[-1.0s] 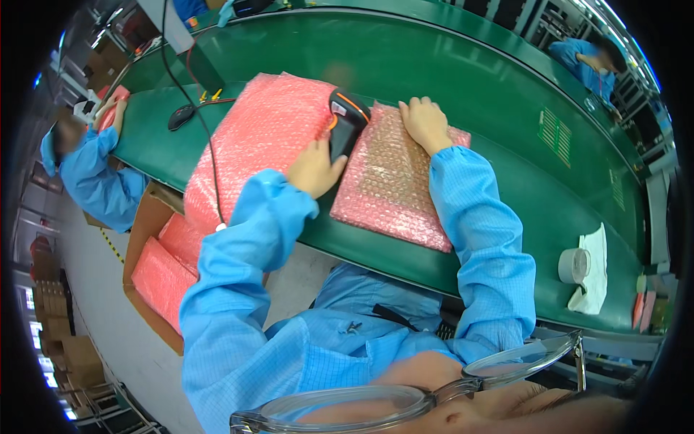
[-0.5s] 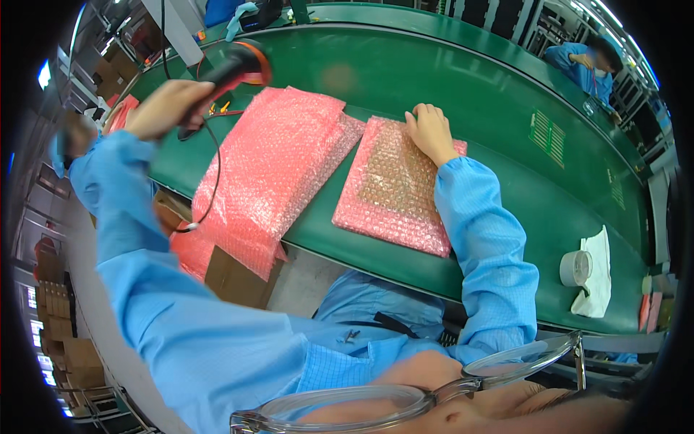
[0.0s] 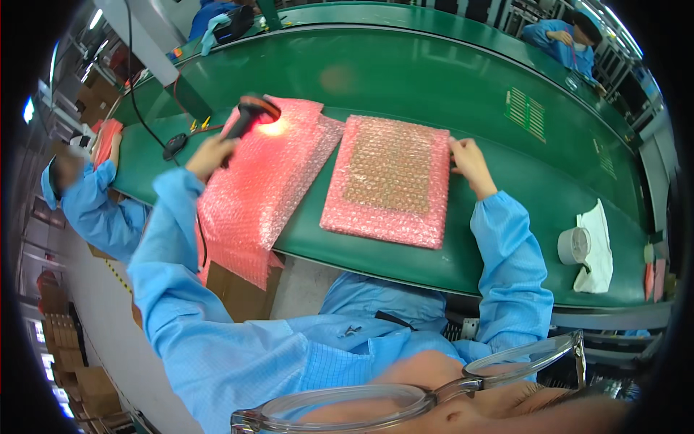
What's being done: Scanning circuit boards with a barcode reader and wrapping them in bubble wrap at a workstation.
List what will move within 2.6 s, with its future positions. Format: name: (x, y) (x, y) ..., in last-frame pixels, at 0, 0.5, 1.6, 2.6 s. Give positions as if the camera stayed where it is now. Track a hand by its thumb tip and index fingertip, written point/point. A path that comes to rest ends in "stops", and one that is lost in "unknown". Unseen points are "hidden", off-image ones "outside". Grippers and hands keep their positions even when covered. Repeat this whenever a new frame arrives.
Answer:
black and orange barcode scanner: (241, 124) (261, 138) stops
circuit board in pink bubble wrap bag: (388, 180) (387, 177) (118, 180) (143, 154)
left hand: (237, 140)/(233, 148) (304, 170)/(290, 144) (113, 201)/(117, 193) (130, 172)/(119, 180)
right hand: (451, 135)/(455, 143) (421, 156)/(415, 156) (346, 269)/(320, 237) (339, 140)/(346, 129)

